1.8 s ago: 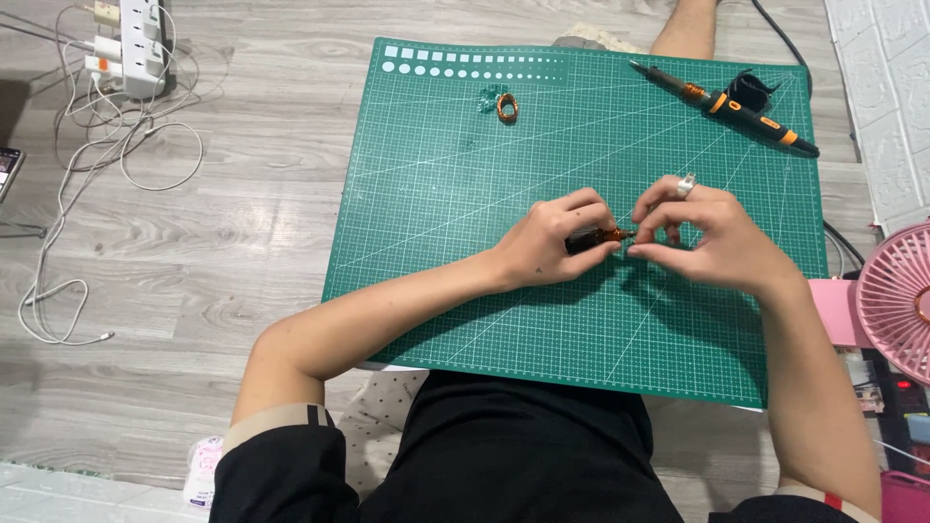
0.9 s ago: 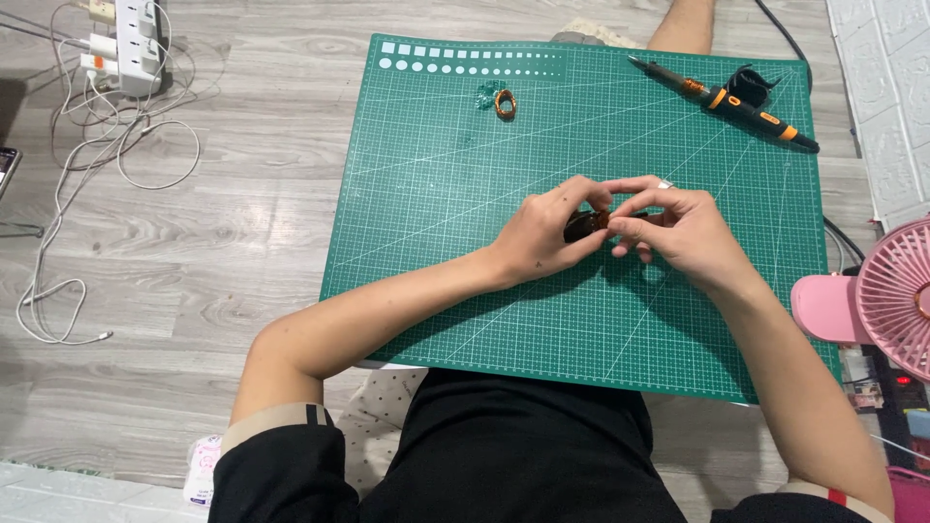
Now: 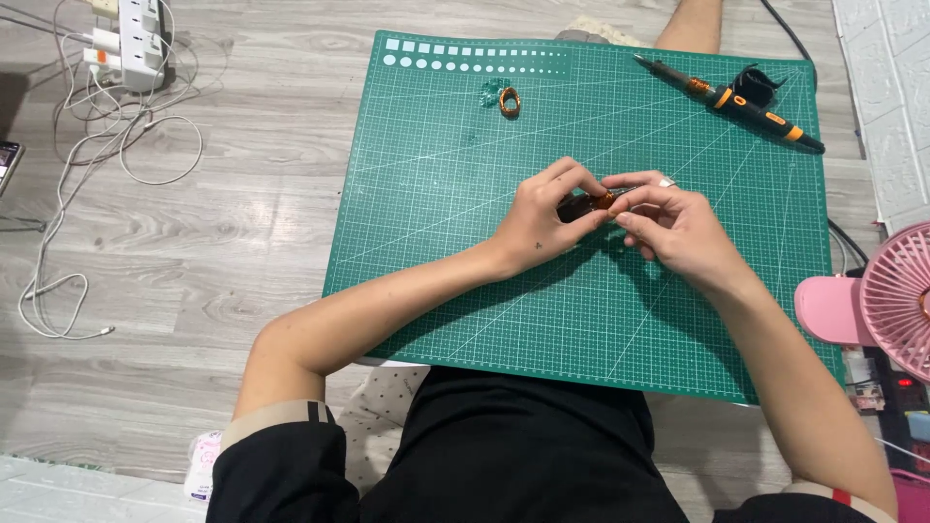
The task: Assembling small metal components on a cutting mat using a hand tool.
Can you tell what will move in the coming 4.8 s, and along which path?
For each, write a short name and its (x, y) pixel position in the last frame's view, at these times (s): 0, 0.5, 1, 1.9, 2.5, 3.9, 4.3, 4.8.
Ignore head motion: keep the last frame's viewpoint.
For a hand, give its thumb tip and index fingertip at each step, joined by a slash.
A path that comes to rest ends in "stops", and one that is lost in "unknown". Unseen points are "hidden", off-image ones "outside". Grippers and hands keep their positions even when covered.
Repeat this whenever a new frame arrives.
left hand: (607, 210)/(604, 195) (602, 200)/(600, 185) (606, 207)/(604, 185) (604, 218)/(606, 195) (607, 221)/(601, 202) (588, 188)/(599, 169) (585, 190)/(599, 165) (574, 170)/(589, 144)
right hand: (621, 216)/(612, 212) (630, 217)/(620, 214) (624, 219)/(614, 212) (621, 202)/(614, 205) (621, 202)/(615, 204) (603, 203)/(609, 206) (590, 221)/(591, 220) (598, 217)/(590, 209)

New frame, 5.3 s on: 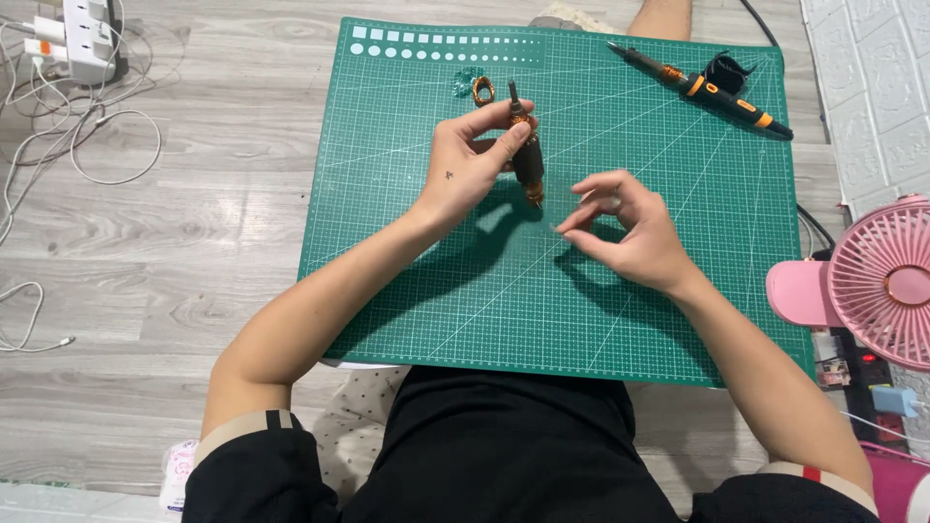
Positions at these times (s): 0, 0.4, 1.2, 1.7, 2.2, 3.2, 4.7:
motor armature with copper windings: (527, 157) (535, 162) (522, 148) (530, 149) (506, 119) (495, 121) (538, 204)
left hand: (525, 125)/(530, 102) (526, 119)/(536, 107) (526, 121)/(528, 91) (515, 115)/(525, 96) (481, 89)/(490, 76) (497, 96)/(497, 69) (567, 200)/(591, 188)
right hand: (569, 236)/(574, 190) (619, 192)/(650, 132) (633, 191)/(652, 139) (578, 226)/(575, 194) (606, 214)/(618, 208) (607, 215)/(609, 209) (598, 199)/(603, 177)

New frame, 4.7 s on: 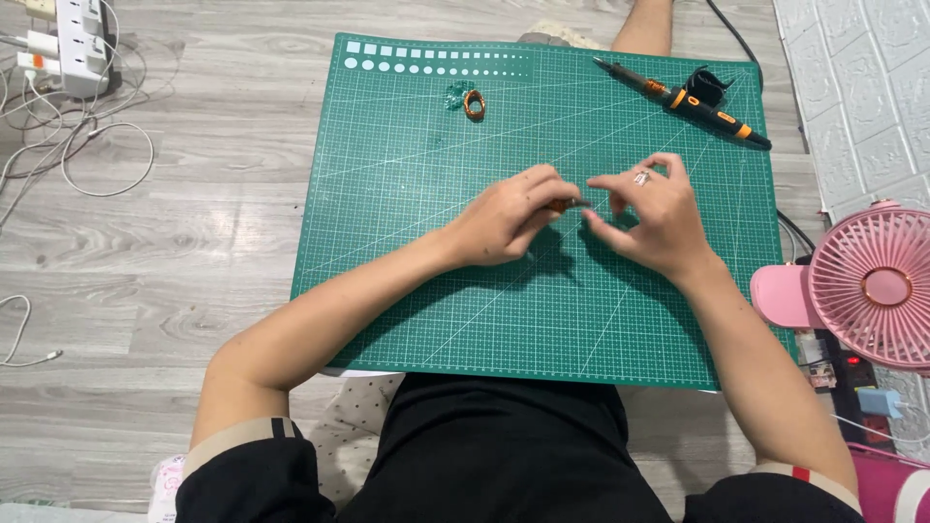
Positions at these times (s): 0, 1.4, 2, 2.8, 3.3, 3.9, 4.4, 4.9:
motor armature with copper windings: (529, 211) (541, 221) (544, 214) (534, 191) (535, 198) (544, 221) (543, 218) (535, 185)
left hand: (557, 206)/(580, 195) (573, 236)/(579, 220) (574, 221)/(571, 205) (560, 198)/(564, 176) (562, 209)/(566, 182) (562, 237)/(585, 195) (566, 230)/(569, 213) (559, 185)/(563, 166)
right hand: (587, 206)/(591, 184) (593, 201)/(601, 204) (586, 214)/(587, 217) (590, 213)/(574, 214) (593, 214)/(578, 209) (594, 189)/(604, 200) (588, 205)/(598, 213) (586, 206)/(571, 200)

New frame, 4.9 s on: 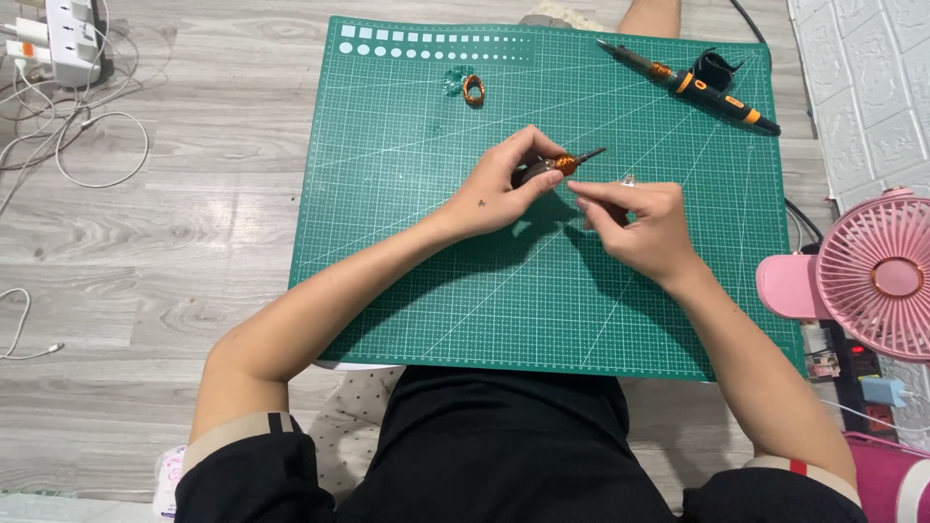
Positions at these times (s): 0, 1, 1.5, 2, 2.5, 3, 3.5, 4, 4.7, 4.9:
motor armature with copper windings: (533, 174) (543, 213) (548, 209) (537, 183) (538, 188) (538, 205) (538, 227) (540, 233) (536, 210) (531, 209)
left hand: (558, 175)/(562, 155) (564, 226)/(570, 205) (567, 218)/(567, 203) (558, 183)/(556, 168) (563, 189)/(563, 175) (565, 212)/(569, 201) (566, 254)/(574, 226) (561, 264)/(583, 201) (564, 227)/(563, 212) (558, 226)/(556, 212)
right hand: (586, 197)/(571, 191) (585, 192)/(600, 196) (586, 191)/(604, 199) (587, 194)/(579, 195) (589, 195)/(580, 199) (586, 201)/(597, 210) (583, 197)/(599, 214) (581, 213)/(585, 223) (569, 230)/(563, 213) (567, 230)/(560, 213)

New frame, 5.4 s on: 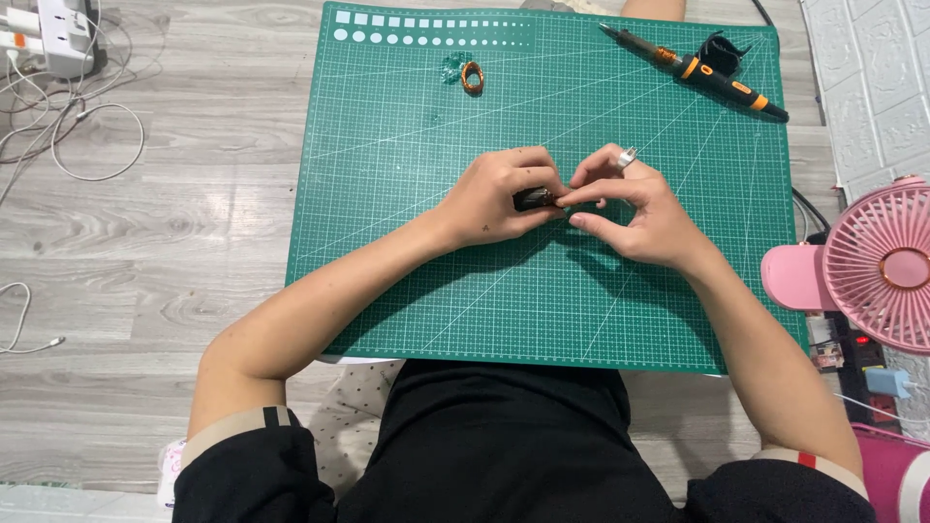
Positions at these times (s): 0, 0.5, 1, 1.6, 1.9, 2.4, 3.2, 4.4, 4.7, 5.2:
motor armature with copper windings: (532, 198) (526, 197) (517, 176) (518, 168) (518, 165) (522, 166) (542, 191) (553, 213) (552, 214) (555, 203)
left hand: (555, 210)/(554, 201) (556, 199)/(551, 204) (558, 180)/(550, 185) (562, 175)/(551, 178) (563, 176)/(553, 172) (550, 155)/(555, 149) (554, 162)/(553, 131) (538, 192)/(532, 172) (534, 199)/(528, 173) (531, 212)/(522, 165)
right hand: (571, 220)/(564, 204) (582, 220)/(577, 217) (586, 212)/(577, 202) (597, 194)/(581, 187) (595, 185)/(588, 186) (566, 197)/(561, 180) (588, 173)/(587, 175) (586, 167)/(585, 159) (612, 371)/(646, 385) (656, 490)/(696, 520)

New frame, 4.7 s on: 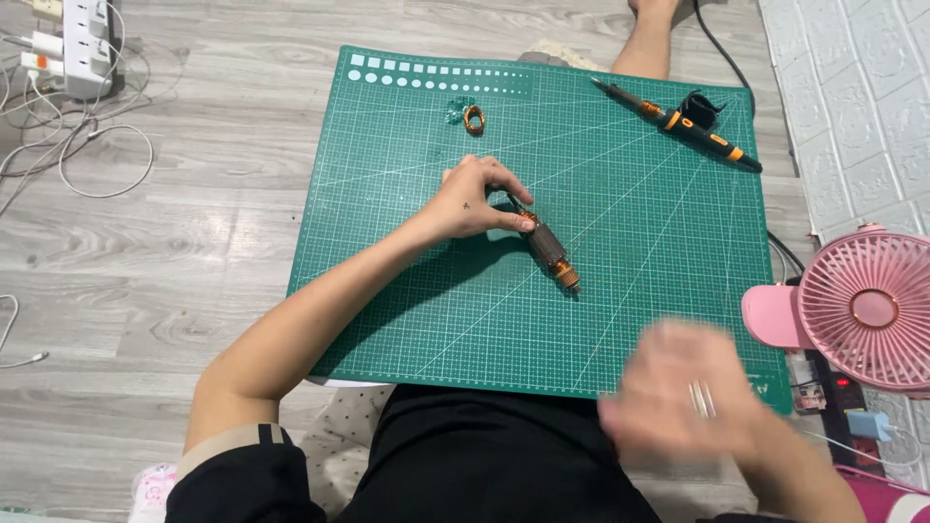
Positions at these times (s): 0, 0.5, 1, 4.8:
left hand: (530, 231)/(525, 207) (528, 243)/(520, 199) (473, 301)/(475, 270) (364, 504)/(363, 509)
right hand: (602, 395)/(634, 409) (644, 508)/outside outside (610, 488)/(598, 483)

